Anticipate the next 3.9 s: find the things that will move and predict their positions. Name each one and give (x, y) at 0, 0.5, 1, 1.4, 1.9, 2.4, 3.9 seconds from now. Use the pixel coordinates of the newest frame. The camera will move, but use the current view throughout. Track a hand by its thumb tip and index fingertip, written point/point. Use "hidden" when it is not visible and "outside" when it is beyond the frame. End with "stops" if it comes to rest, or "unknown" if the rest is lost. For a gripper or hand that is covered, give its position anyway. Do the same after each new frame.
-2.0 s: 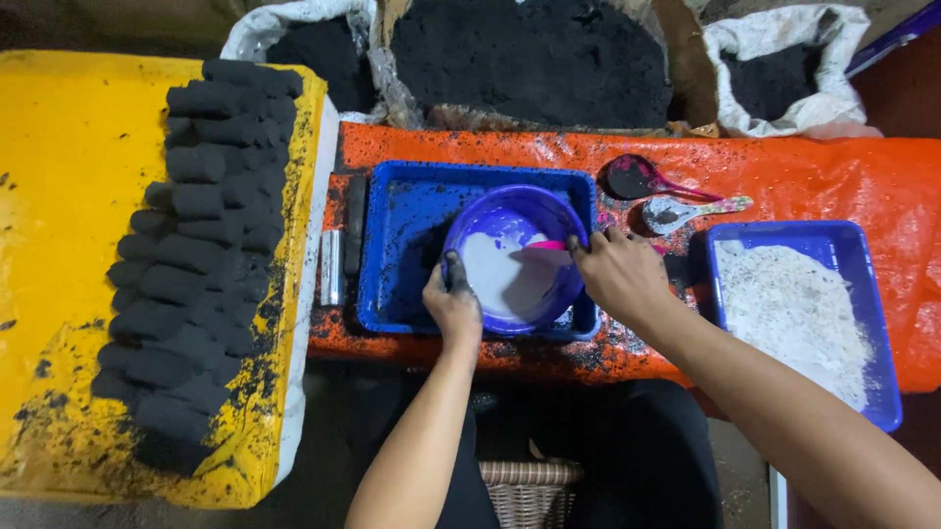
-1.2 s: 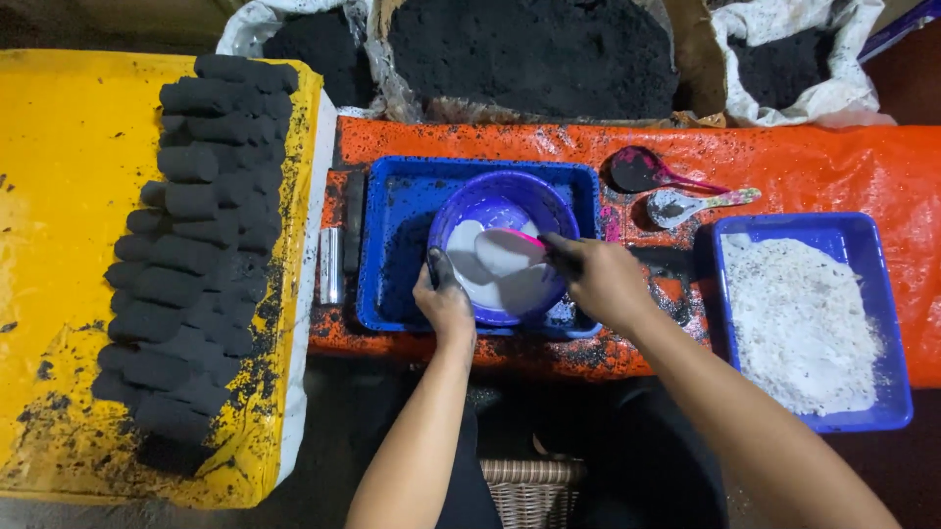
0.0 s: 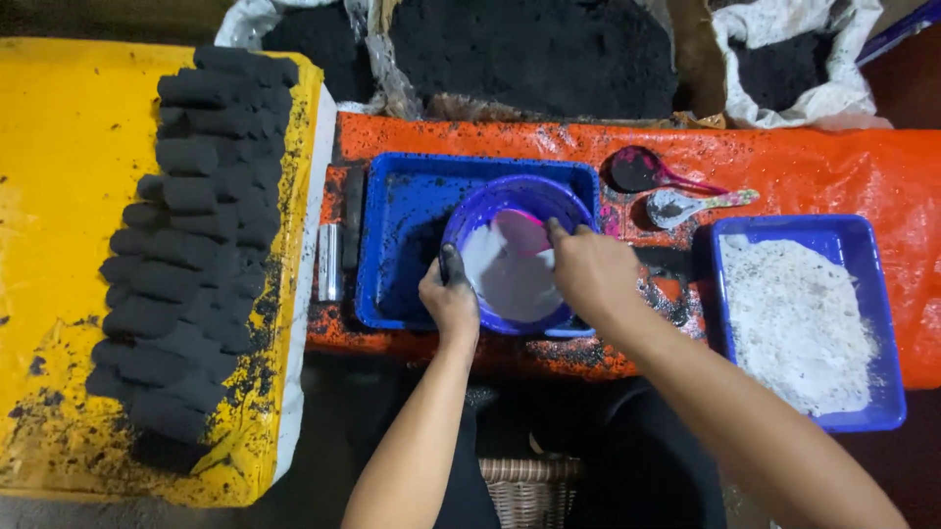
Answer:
round purple plastic bowl: (519, 254) (516, 253) (515, 248) (507, 247) (505, 250) (500, 246) (514, 257)
bright pink plastic rice paddle: (537, 235) (553, 233) (558, 243) (515, 277) (556, 219) (520, 303) (523, 277)
right hand: (564, 251)/(555, 235) (584, 241)/(584, 249) (591, 250)/(585, 254) (549, 292)/(536, 281) (592, 241)/(585, 236) (542, 332)/(551, 329) (553, 307)/(558, 288)

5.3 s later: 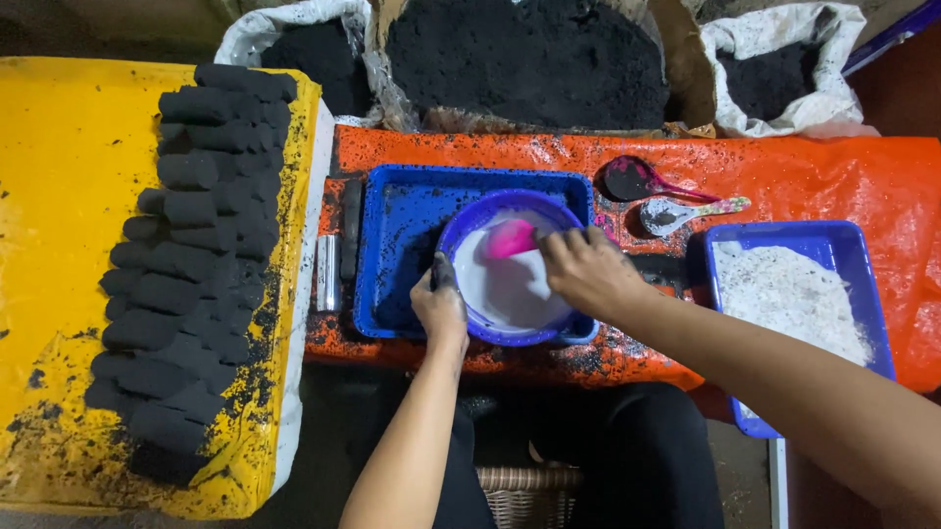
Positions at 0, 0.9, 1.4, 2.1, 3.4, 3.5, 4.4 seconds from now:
round purple plastic bowl: (512, 267) (503, 261) (490, 253) (500, 254) (503, 263) (503, 261) (491, 256)
bright pink plastic rice paddle: (526, 237) (504, 261) (534, 219) (488, 253) (506, 267) (503, 260) (551, 215)
left hand: (445, 250)/(455, 259) (440, 253)/(453, 260) (424, 257)/(438, 261) (432, 252)/(451, 265) (444, 254)/(460, 266) (441, 251)/(458, 263) (434, 252)/(445, 255)
right hand: (559, 263)/(558, 260) (531, 280)/(525, 280) (598, 244)/(571, 227) (523, 276)/(517, 277) (524, 298)/(522, 290) (526, 287)/(512, 275) (629, 238)/(596, 221)

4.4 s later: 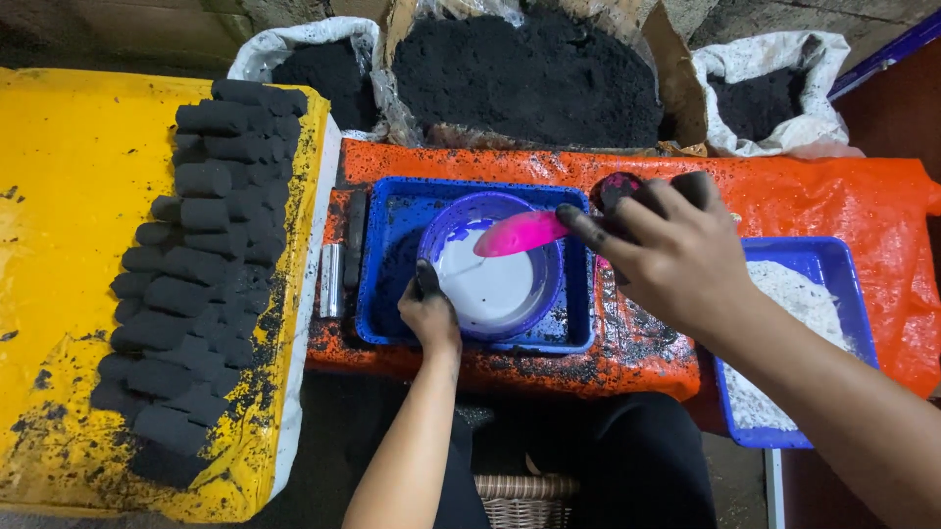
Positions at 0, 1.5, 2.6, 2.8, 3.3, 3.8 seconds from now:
round purple plastic bowl: (490, 266) (493, 272) (501, 269) (504, 274) (501, 272) (510, 273)
bright pink plastic rice paddle: (547, 226) (537, 215) (522, 308) (508, 278) (543, 262) (508, 277)
right hand: (620, 248)/(589, 232) (581, 246)/(566, 234) (555, 320)/(550, 321) (540, 294)/(532, 288) (584, 295)/(576, 278) (524, 313)/(527, 306)

